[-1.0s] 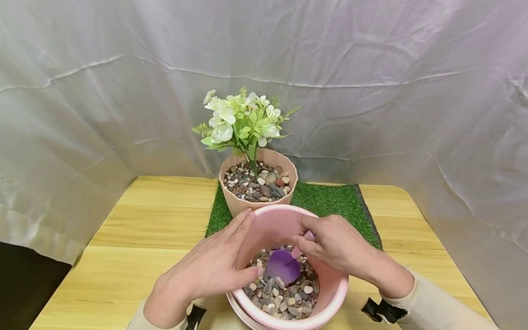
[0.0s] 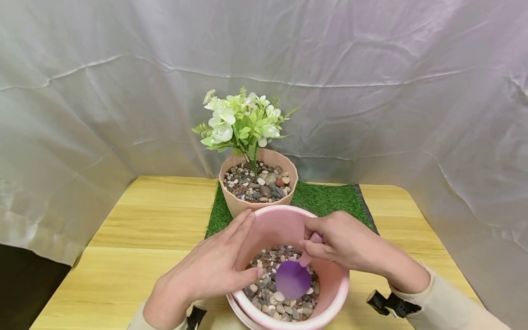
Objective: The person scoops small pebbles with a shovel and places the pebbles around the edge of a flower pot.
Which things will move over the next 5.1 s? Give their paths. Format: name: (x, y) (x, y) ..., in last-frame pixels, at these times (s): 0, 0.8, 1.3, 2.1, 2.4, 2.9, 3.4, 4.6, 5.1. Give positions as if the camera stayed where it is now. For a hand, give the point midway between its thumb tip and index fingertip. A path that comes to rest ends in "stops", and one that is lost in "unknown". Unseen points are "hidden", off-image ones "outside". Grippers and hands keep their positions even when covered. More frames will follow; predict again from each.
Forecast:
purple shovel with pink handle: (297, 272) (291, 282) (287, 276) (282, 246) (288, 241) (309, 234) (322, 191) (316, 166) (311, 189)
right hand: (302, 248) (297, 249) (303, 241) (313, 220) (317, 216) (342, 208) (358, 171) (347, 151) (349, 170)

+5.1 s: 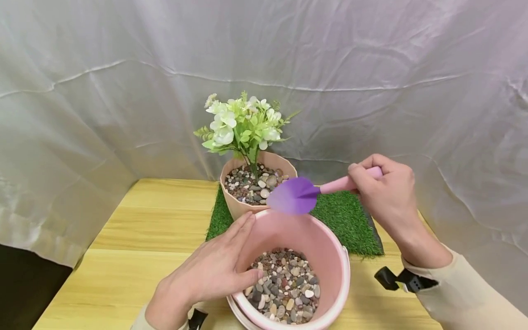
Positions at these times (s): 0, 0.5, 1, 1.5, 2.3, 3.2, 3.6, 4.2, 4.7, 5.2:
purple shovel with pink handle: (311, 192) (287, 247) (279, 259) (280, 273) (294, 263) (289, 270) (288, 271) (280, 271) (279, 278) (285, 274)
right hand: (349, 173) (301, 229) (295, 241) (299, 248) (313, 238) (298, 244) (296, 243) (291, 251) (296, 249) (307, 243)

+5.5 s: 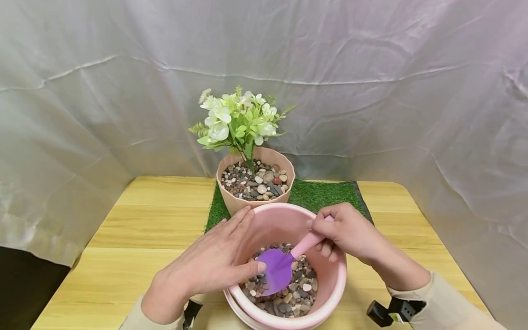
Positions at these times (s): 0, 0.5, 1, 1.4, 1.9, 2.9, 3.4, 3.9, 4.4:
purple shovel with pink handle: (286, 260) (296, 247) (315, 210) (316, 167) (320, 164) (313, 160) (313, 164) (303, 228) (294, 245)
right hand: (312, 232) (326, 223) (349, 186) (349, 152) (351, 150) (338, 147) (346, 150) (329, 201) (307, 226)

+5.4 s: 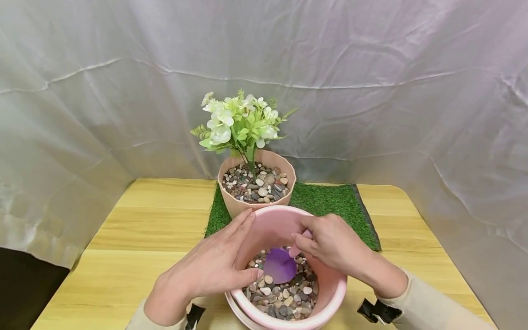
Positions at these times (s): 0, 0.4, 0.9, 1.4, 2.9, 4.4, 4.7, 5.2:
purple shovel with pink handle: (286, 259) (286, 261) (284, 278) (286, 278) (285, 262) (304, 177) (302, 175) (338, 178)
right hand: (298, 239) (296, 241) (297, 248) (301, 250) (313, 230) (336, 164) (331, 163) (374, 173)

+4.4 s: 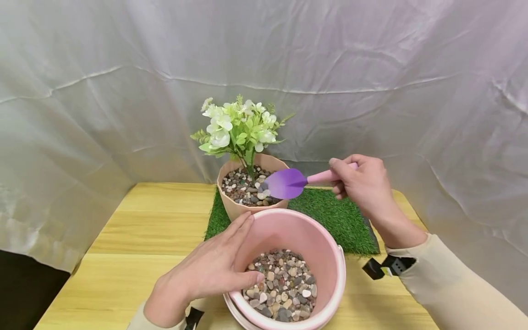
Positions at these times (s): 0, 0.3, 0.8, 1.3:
purple shovel with pink handle: (302, 181) (300, 178) (335, 181) (354, 227)
right hand: (333, 167) (328, 166) (370, 176) (379, 219)

